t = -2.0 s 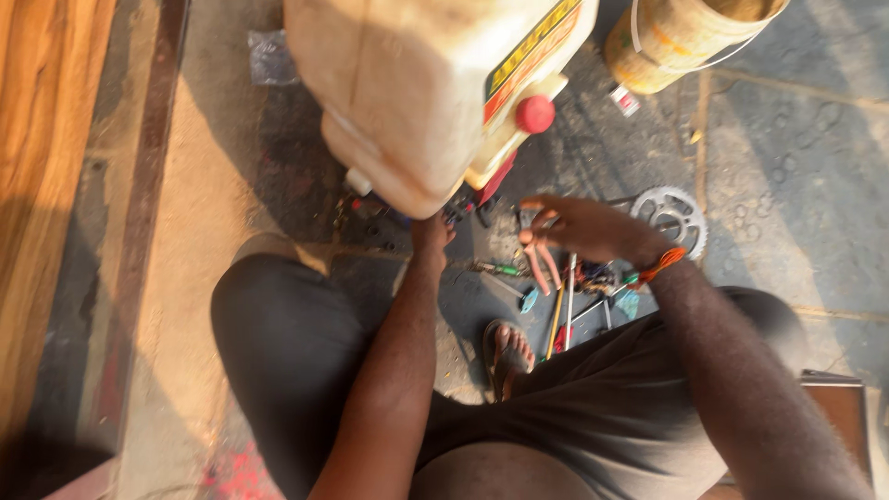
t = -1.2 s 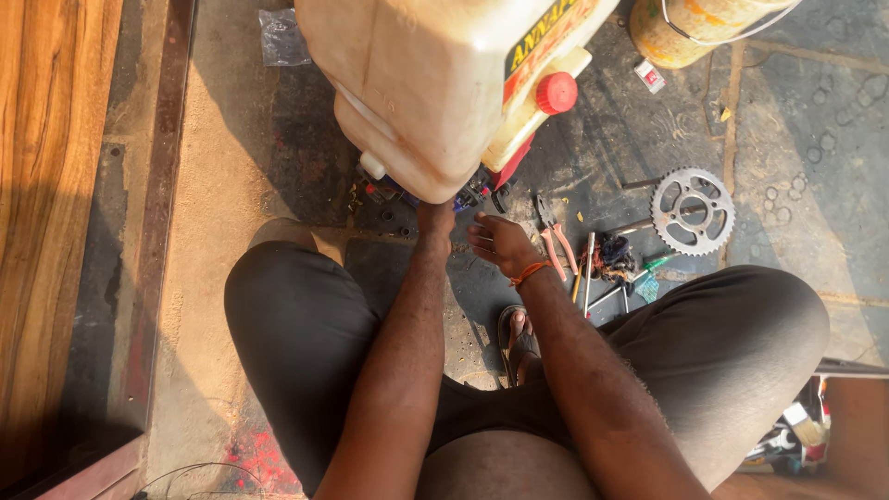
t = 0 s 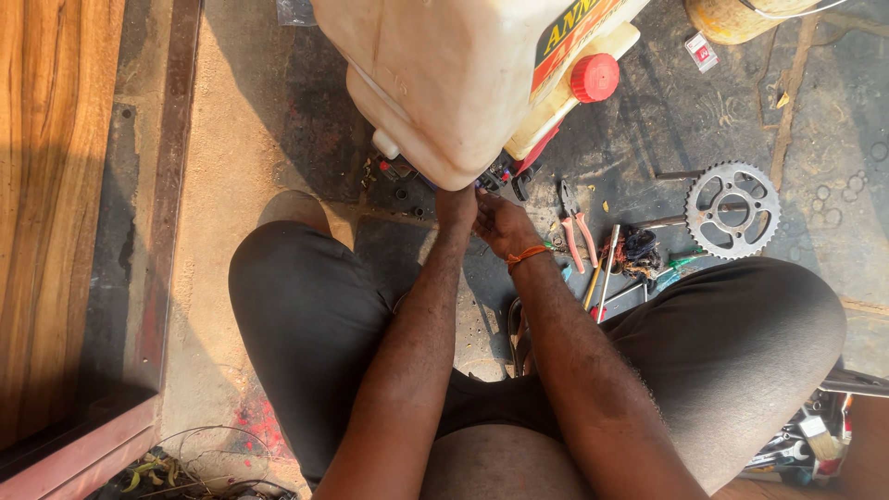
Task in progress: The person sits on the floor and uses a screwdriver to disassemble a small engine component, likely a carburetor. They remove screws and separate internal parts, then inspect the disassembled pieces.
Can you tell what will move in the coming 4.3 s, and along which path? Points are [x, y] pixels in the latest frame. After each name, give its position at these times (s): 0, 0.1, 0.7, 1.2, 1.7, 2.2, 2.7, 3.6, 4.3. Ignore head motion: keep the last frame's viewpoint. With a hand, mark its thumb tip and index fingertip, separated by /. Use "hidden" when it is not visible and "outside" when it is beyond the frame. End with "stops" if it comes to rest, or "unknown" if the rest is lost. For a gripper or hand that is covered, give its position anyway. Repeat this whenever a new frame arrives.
left hand: [477, 158]/[468, 158] [476, 160]/[468, 163] [473, 162]/[475, 176] [466, 156]/[481, 169] [467, 164]/[475, 171] [468, 161]/[481, 175] [468, 162]/[480, 171] [474, 165]/[473, 193] [435, 175]/[414, 201]
right hand: [478, 183]/[471, 187] [477, 182]/[471, 187] [478, 185]/[472, 192] [482, 183]/[476, 189] [483, 185]/[479, 193] [482, 185]/[482, 197] [484, 187]/[481, 196] [497, 172]/[482, 185] [497, 171]/[494, 172]

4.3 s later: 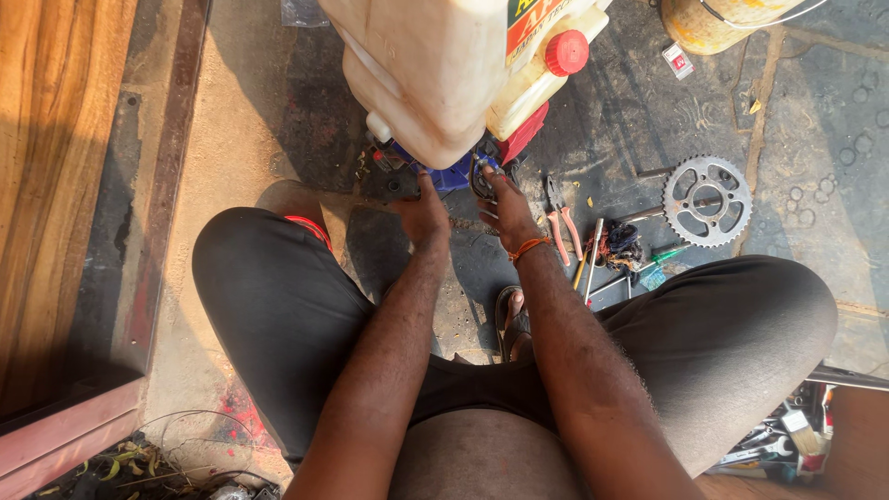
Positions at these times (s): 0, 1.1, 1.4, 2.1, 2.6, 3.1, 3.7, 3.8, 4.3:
left hand: [426, 168]/[406, 195] [493, 166]/[475, 171] [470, 165]/[471, 168] [470, 163]/[473, 167] [467, 167]/[463, 171] [462, 161]/[459, 160] [460, 159]/[451, 159] [460, 159]/[454, 158] [472, 173]/[469, 180]
right hand: [486, 164]/[484, 168] [477, 205]/[484, 186] [469, 212]/[485, 188] [486, 209]/[488, 185] [492, 204]/[487, 189] [480, 212]/[481, 202] [486, 200]/[488, 202] [490, 199]/[490, 199] [496, 203]/[493, 195]

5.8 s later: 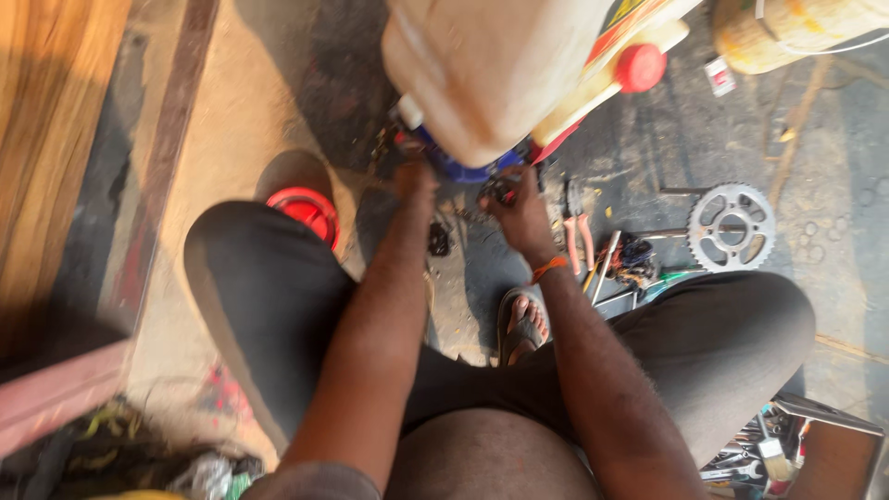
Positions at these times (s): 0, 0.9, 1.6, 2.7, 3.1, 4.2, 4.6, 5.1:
small metal carburetor with red lever: [504, 193] [503, 207] [500, 215] [497, 190] [483, 188] [473, 195] [488, 193] [492, 186]
left hand: [409, 138]/[424, 144] [406, 120]/[405, 130] [383, 118]/[400, 132] [483, 162]/[475, 176] [486, 185]/[476, 187] [472, 184]/[461, 186] [484, 172]/[492, 182] [469, 159]/[496, 182]
right hand: [482, 199]/[506, 173] [490, 223]/[509, 191] [489, 231]/[505, 203] [484, 205]/[501, 181] [482, 192]/[490, 181] [466, 215]/[485, 190] [484, 221]/[503, 186] [490, 216]/[534, 162]

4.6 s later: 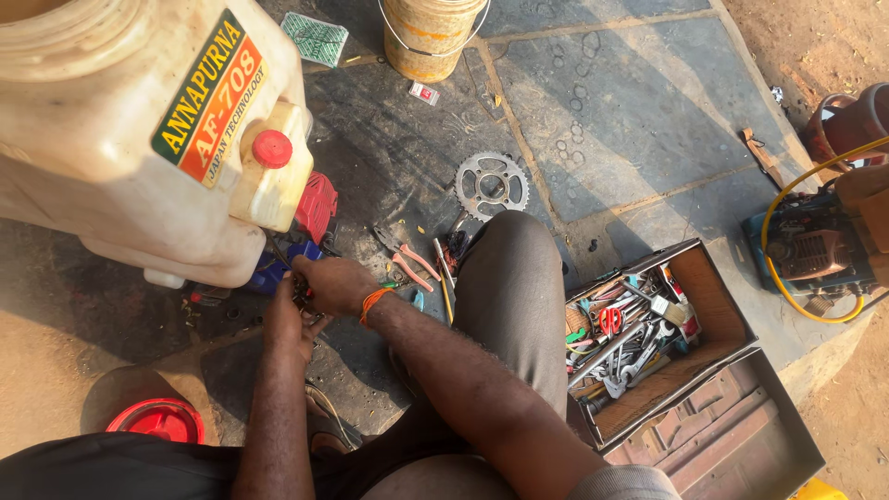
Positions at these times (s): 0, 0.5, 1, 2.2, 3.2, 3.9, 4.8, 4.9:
small metal carburetor with red lever: [300, 289] [272, 287] [236, 306] [190, 338] [250, 312] [271, 295] [261, 304] [257, 305]
left hand: [284, 276]/[306, 276] [246, 280]/[290, 278] [215, 272]/[245, 281] [158, 307]/[200, 320] [218, 291]/[243, 291] [235, 268]/[260, 274] [221, 279]/[252, 281] [217, 281]/[248, 282]
right hand: [306, 314]/[302, 276] [270, 314]/[273, 252] [360, 302]/[364, 230] [451, 401]/[443, 393] [389, 300]/[390, 292] [446, 271]/[444, 271] [308, 316]/[298, 294] [300, 316]/[290, 294]

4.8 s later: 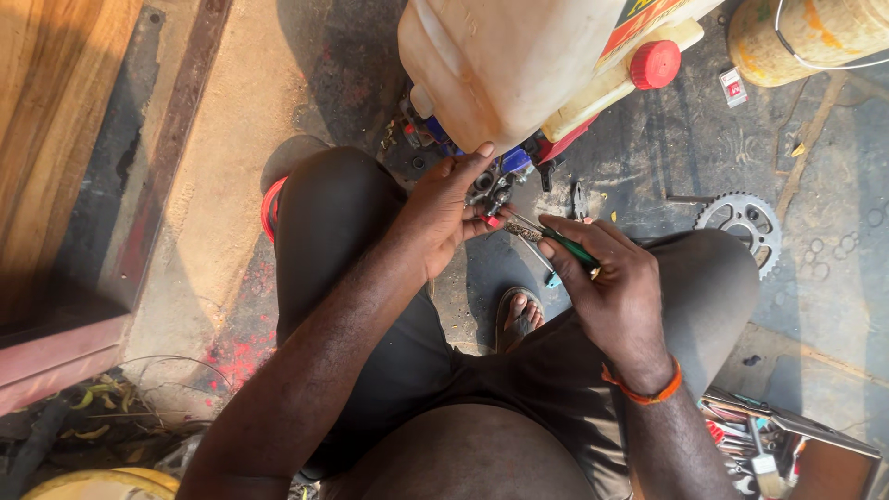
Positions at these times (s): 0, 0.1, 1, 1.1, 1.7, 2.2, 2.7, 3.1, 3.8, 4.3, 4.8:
small metal carburetor with red lever: [489, 193] [486, 191] [498, 202] [495, 203] [490, 208] [508, 202] [480, 197] [470, 194] [475, 196] [496, 185] [562, 212]
green-handled screwdriver: [558, 240] [555, 237] [533, 237] [526, 238] [524, 244] [558, 240] [549, 224] [533, 217] [540, 216] [571, 206] [628, 242]
left hand: [486, 148]/[492, 164] [483, 148]/[489, 162] [504, 160]/[498, 160] [501, 159]/[492, 162] [495, 162]/[484, 172] [510, 157]/[508, 173] [475, 156]/[484, 174] [463, 152]/[471, 169] [469, 153]/[476, 169] [487, 145]/[495, 165] [559, 169]/[564, 182]
right hand: [543, 249]/[548, 220] [537, 243]/[541, 214] [538, 235]/[516, 248] [522, 241]/[509, 244] [536, 266]/[523, 232] [559, 254]/[554, 226] [533, 232]/[539, 211] [522, 230]/[520, 213] [520, 225]/[530, 207] [555, 212]/[568, 199] [616, 254]/[622, 228]

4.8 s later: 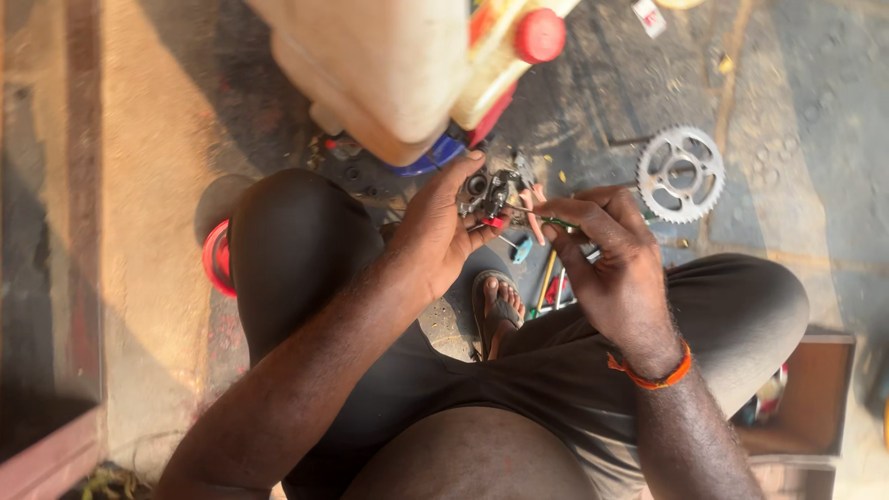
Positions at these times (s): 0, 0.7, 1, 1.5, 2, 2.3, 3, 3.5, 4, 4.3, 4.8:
small metal carburetor with red lever: [490, 197] [502, 192] [490, 180] [477, 175] [473, 176] [466, 183] [475, 186] [485, 194] stops
green-handled screwdriver: [553, 219] [572, 225] [553, 208] [543, 205] [538, 208] [533, 211] [550, 206] [551, 205] [534, 223] [526, 222] [528, 227]
left hand: [473, 156]/[485, 166] [493, 151]/[496, 160] [481, 141]/[484, 148] [470, 139]/[472, 144] [464, 142]/[472, 147] [458, 148]/[462, 151] [467, 149]/[467, 155] [477, 154]/[478, 165] [496, 156]/[478, 153] [492, 164]/[472, 162] [472, 140]/[474, 164]
right hand: [545, 234]/[544, 207] [554, 230]/[573, 210] [540, 219]/[551, 198] [523, 221]/[538, 193] [522, 216]/[552, 181] [519, 222]/[531, 202] [536, 212]/[543, 197] [534, 213]/[543, 198] [544, 216]/[515, 234] [514, 229]/[519, 217] [525, 219]/[501, 232]

